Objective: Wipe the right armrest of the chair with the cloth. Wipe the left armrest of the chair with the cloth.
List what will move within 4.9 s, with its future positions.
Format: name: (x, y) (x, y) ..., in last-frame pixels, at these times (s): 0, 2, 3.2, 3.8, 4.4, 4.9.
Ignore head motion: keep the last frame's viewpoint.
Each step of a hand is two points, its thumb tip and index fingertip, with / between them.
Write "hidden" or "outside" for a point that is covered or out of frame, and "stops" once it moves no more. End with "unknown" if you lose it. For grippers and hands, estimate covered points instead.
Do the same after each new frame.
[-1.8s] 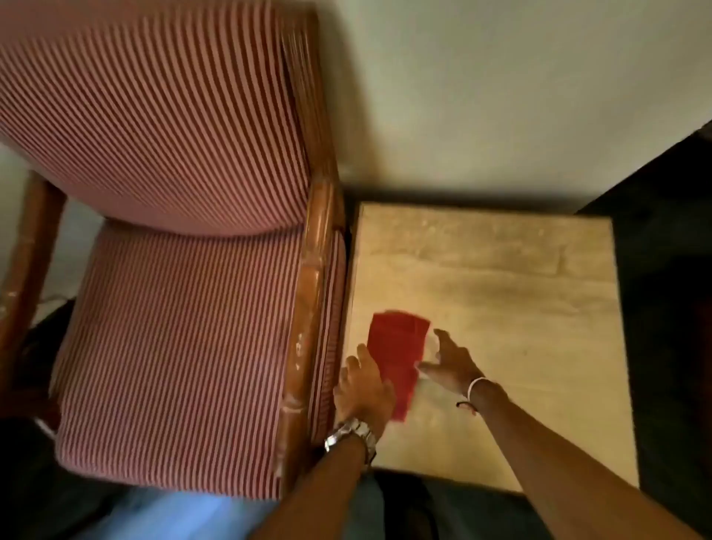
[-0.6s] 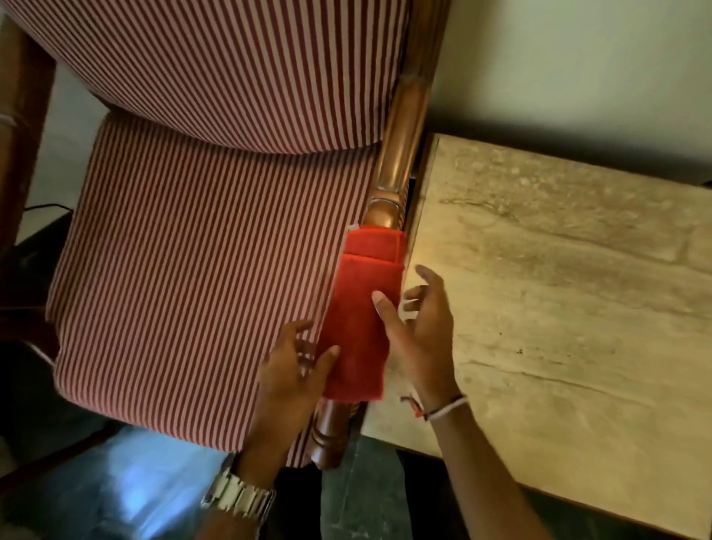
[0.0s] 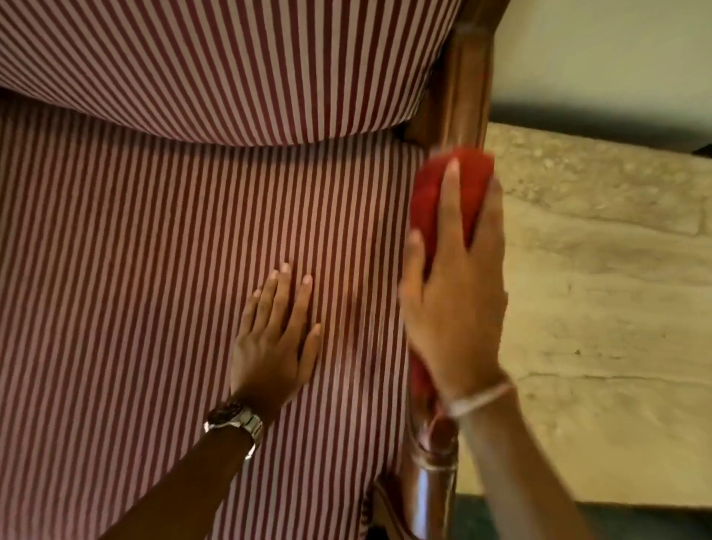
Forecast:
folded red cloth: (448, 267) (449, 377) (466, 198) (452, 363) outside outside
left hand: (314, 323)/(301, 281) (309, 325)/(297, 280) (310, 325)/(298, 279) (419, 325)/(422, 307) outside outside
right hand: (413, 231)/(458, 171) (401, 331)/(457, 263) (425, 180)/(486, 130) (476, 318)/(492, 288) outside outside

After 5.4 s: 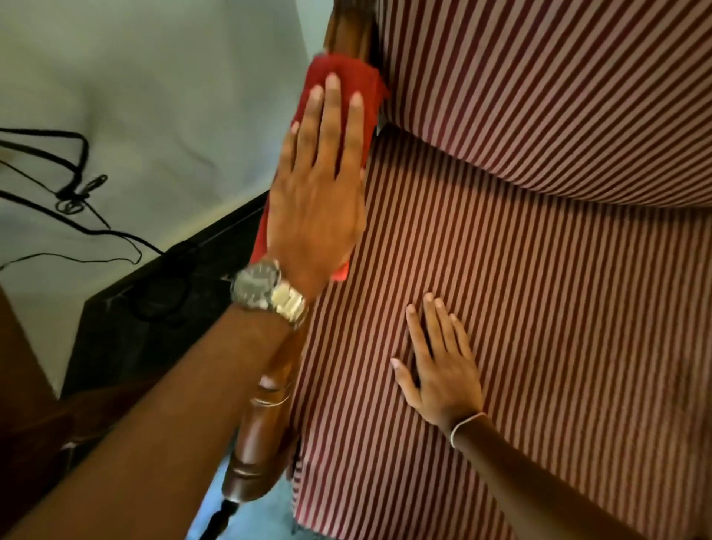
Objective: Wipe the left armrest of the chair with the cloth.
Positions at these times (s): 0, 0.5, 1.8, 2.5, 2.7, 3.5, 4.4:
folded red cloth: (325, 161) (303, 254) (313, 210) (299, 271) (329, 132) (300, 265) (304, 280)
left hand: (355, 168)/(342, 101) (338, 260)/(331, 195) (340, 230)/(332, 158) (329, 281)/(314, 217) (359, 153)/(338, 76) (334, 293)/(317, 230) (324, 285)/(290, 218)
right hand: (396, 353)/(414, 308) (398, 353)/(417, 307) (394, 352)/(413, 304) (392, 352)/(413, 305) (392, 349)/(414, 306) (393, 351)/(415, 308) (378, 339)/(408, 300)

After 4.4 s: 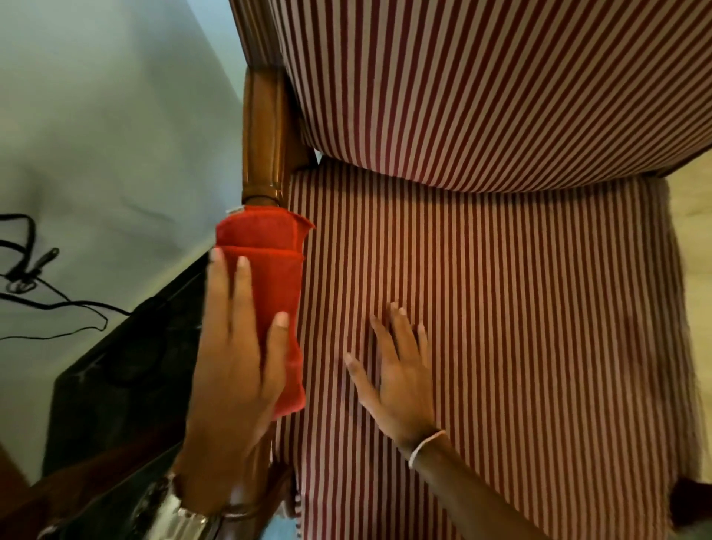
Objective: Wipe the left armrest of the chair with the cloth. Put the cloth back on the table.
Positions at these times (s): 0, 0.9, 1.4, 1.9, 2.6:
folded red cloth: (263, 312) (548, 361) outside outside outside
left hand: (281, 313)/(238, 257) (582, 419)/(536, 356) outside outside outside
right hand: (350, 354)/(373, 312) (566, 303)/(550, 284) outside outside outside

